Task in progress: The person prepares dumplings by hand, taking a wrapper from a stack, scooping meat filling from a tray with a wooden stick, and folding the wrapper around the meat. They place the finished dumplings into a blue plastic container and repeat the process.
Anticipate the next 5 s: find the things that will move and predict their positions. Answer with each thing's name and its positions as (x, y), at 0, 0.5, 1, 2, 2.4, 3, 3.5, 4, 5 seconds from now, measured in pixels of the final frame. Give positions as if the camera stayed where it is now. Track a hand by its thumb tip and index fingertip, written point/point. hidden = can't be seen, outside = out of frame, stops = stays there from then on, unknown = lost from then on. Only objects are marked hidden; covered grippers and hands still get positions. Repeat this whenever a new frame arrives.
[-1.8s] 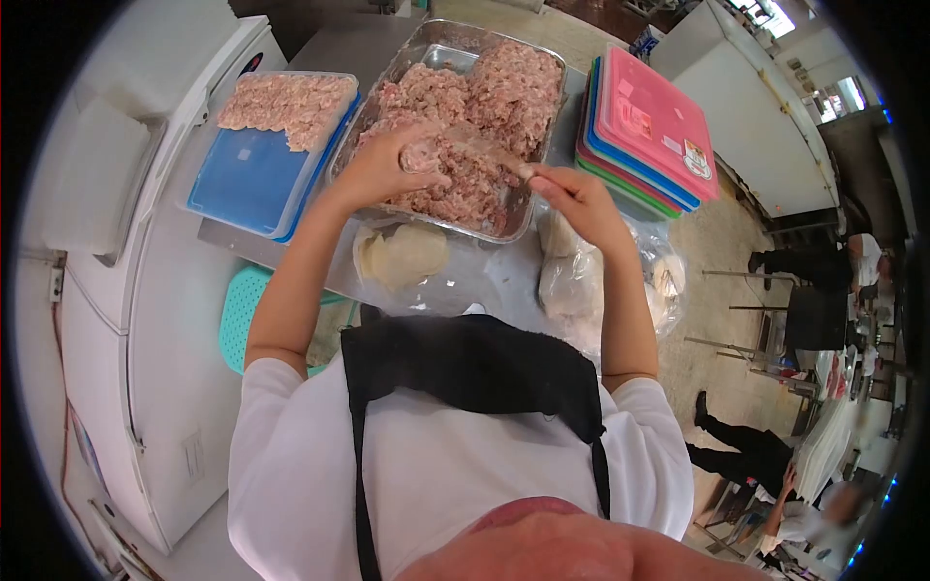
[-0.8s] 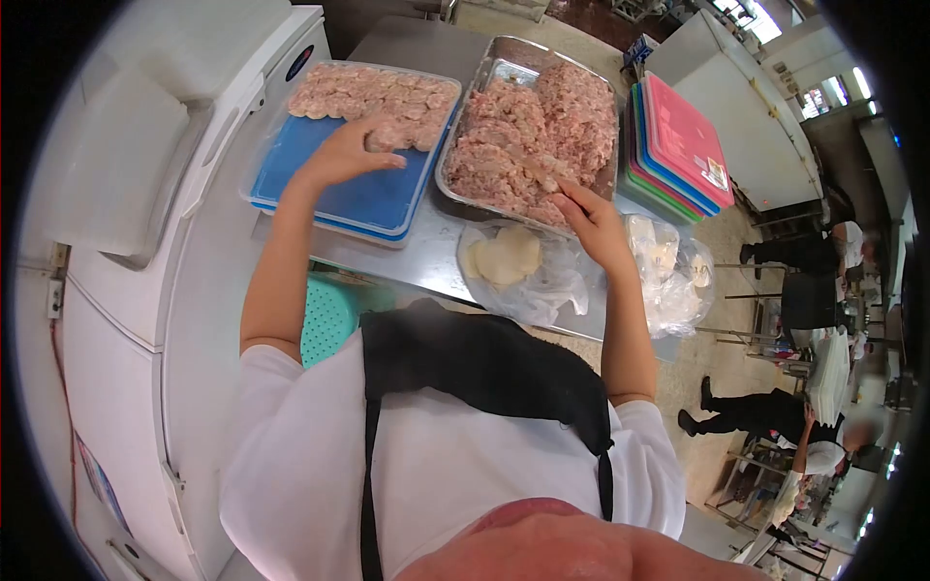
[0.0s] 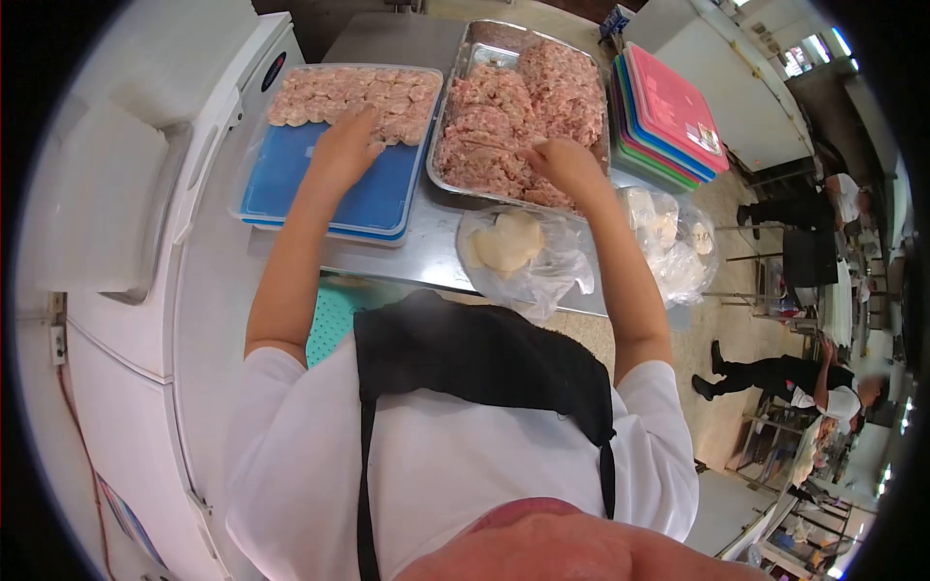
wooden stick: (523, 154) (487, 180) (523, 170) (543, 155) (542, 142) (579, 162) (572, 158) (589, 148) (505, 151)
meat dumpling in round wrapper: hidden (509, 233) (482, 209) (477, 127) (488, 117) (514, 144) (495, 137) (493, 140) (346, 103)
left hand: (380, 143)/(376, 113) (518, 251)/(515, 235) (507, 208)/(499, 207) (455, 95)/(495, 94) (478, 78)/(512, 86) (554, 163)/(557, 123) (537, 156)/(515, 111) (546, 162)/(529, 127) (285, 88)/(344, 84)
right hand: (526, 155)/(540, 162) (501, 181)/(516, 186) (537, 171)/(545, 172) (573, 178)/(572, 164) (577, 172)/(575, 152) (614, 185)/(600, 178) (602, 171)/(598, 165) (626, 172)/(617, 155) (512, 168)/(506, 171)

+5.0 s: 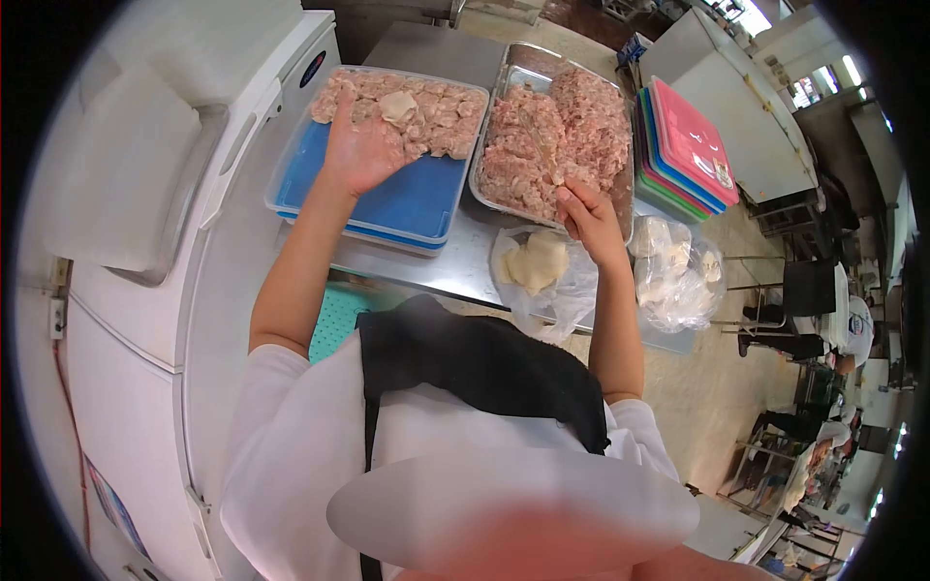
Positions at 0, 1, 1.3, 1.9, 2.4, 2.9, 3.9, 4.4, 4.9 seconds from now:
wooden stick: (554, 174) (560, 178) (559, 165) (592, 202) (600, 209) (626, 180) (584, 187) (578, 215) (559, 195)
meat dumpling in round wrapper: (398, 109) (512, 153) (537, 165) (568, 195) hidden hidden hidden hidden hidden
left hand: (351, 84)/(408, 90) (522, 167)/(537, 132) (536, 166)/(543, 135) (553, 269)/(555, 249) (533, 288)/(526, 278) (453, 339)/(452, 337) (387, 312)/(389, 310) (391, 299)/(393, 294) (540, 265)/(539, 250)
right hand: (560, 192)/(551, 193) (593, 214)/(584, 189) (584, 192)/(570, 174) (613, 210)/(600, 205) (622, 215)/(616, 215) (653, 207)/(647, 190) (598, 213)/(595, 195) (599, 228)/(600, 231) (585, 202)/(586, 204)

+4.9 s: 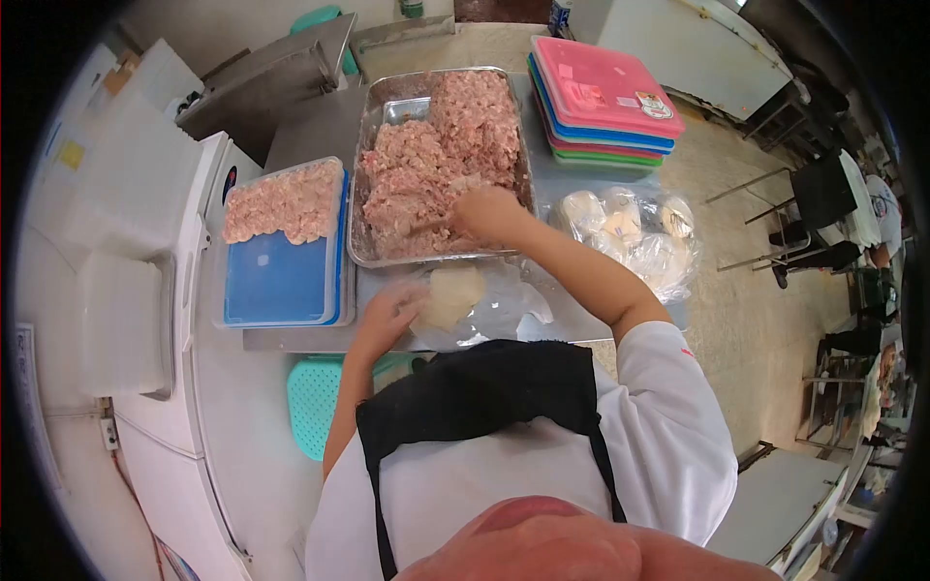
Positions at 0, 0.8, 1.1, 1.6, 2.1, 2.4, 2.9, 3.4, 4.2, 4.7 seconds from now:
wooden stick: (436, 224) (450, 207) (455, 236) (485, 208) (482, 219) (462, 229) (493, 234) (471, 224) (431, 206) (433, 203)
meat dumpling in round wrapper: hidden hidden hidden (452, 290) (440, 290) (422, 289) (411, 282) (403, 290) (390, 234) (384, 210)
left hand: (422, 308)/(423, 292) (423, 298)/(423, 279) (442, 300)/(442, 283) (434, 304)/(439, 286) (428, 285)/(429, 283) (416, 271)/(421, 265) (402, 266)/(412, 265) (399, 279)/(407, 275) (361, 226)/(384, 213) (331, 204)/(376, 182)
right hand: (466, 219)/(473, 218) (483, 199)/(488, 198) (478, 233)/(487, 233) (527, 209)/(532, 209) (500, 213)/(512, 213) (472, 230)/(479, 233) (504, 232)/(521, 230) (511, 224)/(517, 227) (438, 213)/(438, 217) (472, 218)/(477, 207)

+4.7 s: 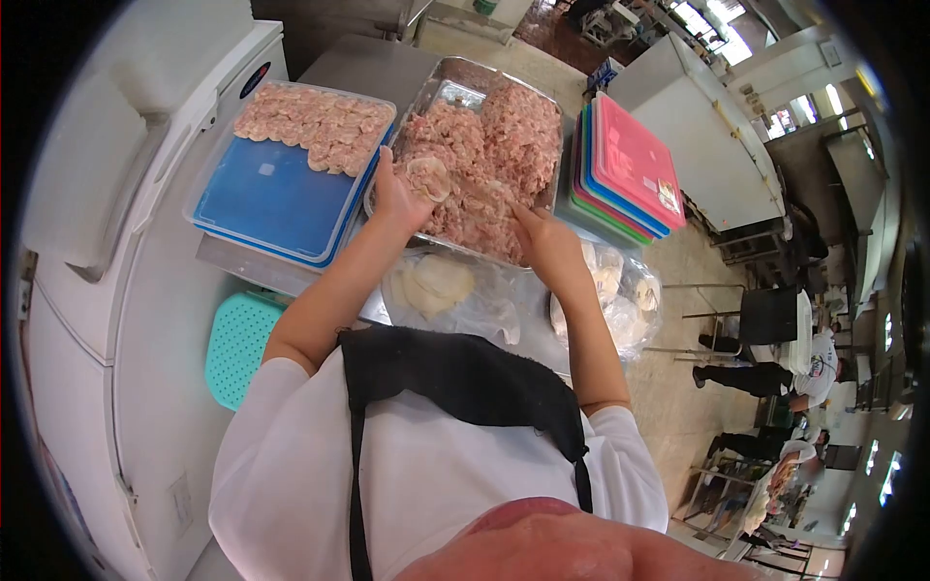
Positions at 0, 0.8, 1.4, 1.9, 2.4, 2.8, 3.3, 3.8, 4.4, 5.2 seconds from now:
wooden stick: (485, 196) (464, 201) (498, 187) (481, 222) (509, 225) (508, 231) (534, 221) (539, 244) stops
meat dumpling in round wrapper: (427, 179) (427, 181) (442, 170) (445, 205) (456, 206) (476, 216) (511, 208) (516, 233) (513, 237) (510, 240)
left hand: (381, 147)/(431, 149) (388, 155)/(426, 157) (439, 153)/(448, 131) (456, 226)/(466, 191) (462, 222)/(459, 192) (481, 231)/(489, 200) (522, 228)/(527, 166) (518, 249)/(527, 229) (522, 263)/(524, 236) (523, 262)/(526, 234)
right hand: (516, 226)/(520, 218) (487, 225)/(486, 215) (521, 213)/(518, 207) (511, 246)/(505, 225) (538, 238)/(538, 229) (535, 253)/(524, 236) (562, 242)/(547, 247) (568, 264)/(558, 251) (566, 271)/(558, 256) (575, 269)/(568, 253)

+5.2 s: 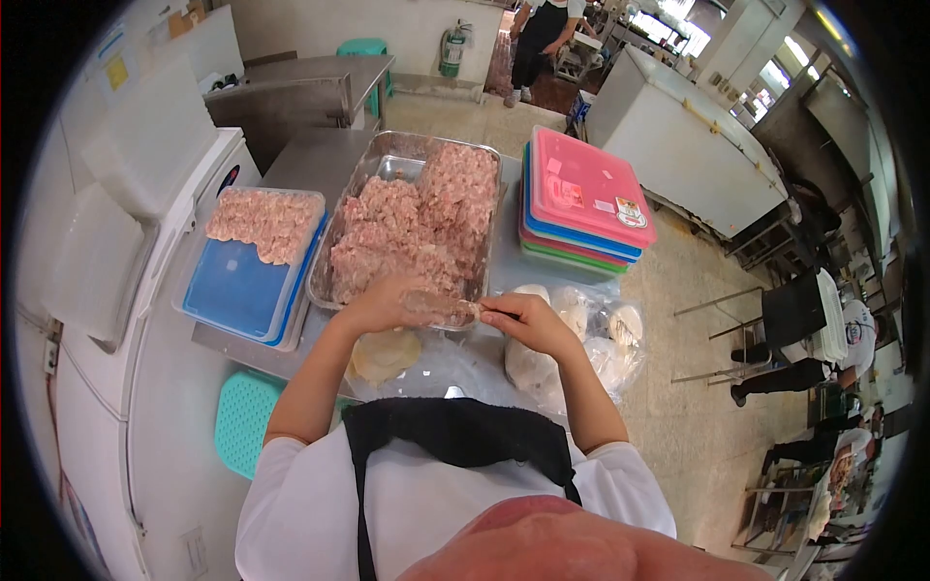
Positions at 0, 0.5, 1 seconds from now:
wooden stick: (448, 305) (427, 327) (314, 419)
meat dumpling in round wrapper: (416, 302) (396, 323) (284, 406)
left hand: (431, 322)/(433, 293) (420, 350)/(423, 317) (303, 432)/(301, 412)
right hand: (487, 320)/(482, 304) (468, 347)/(467, 330) (348, 451)/(355, 431)

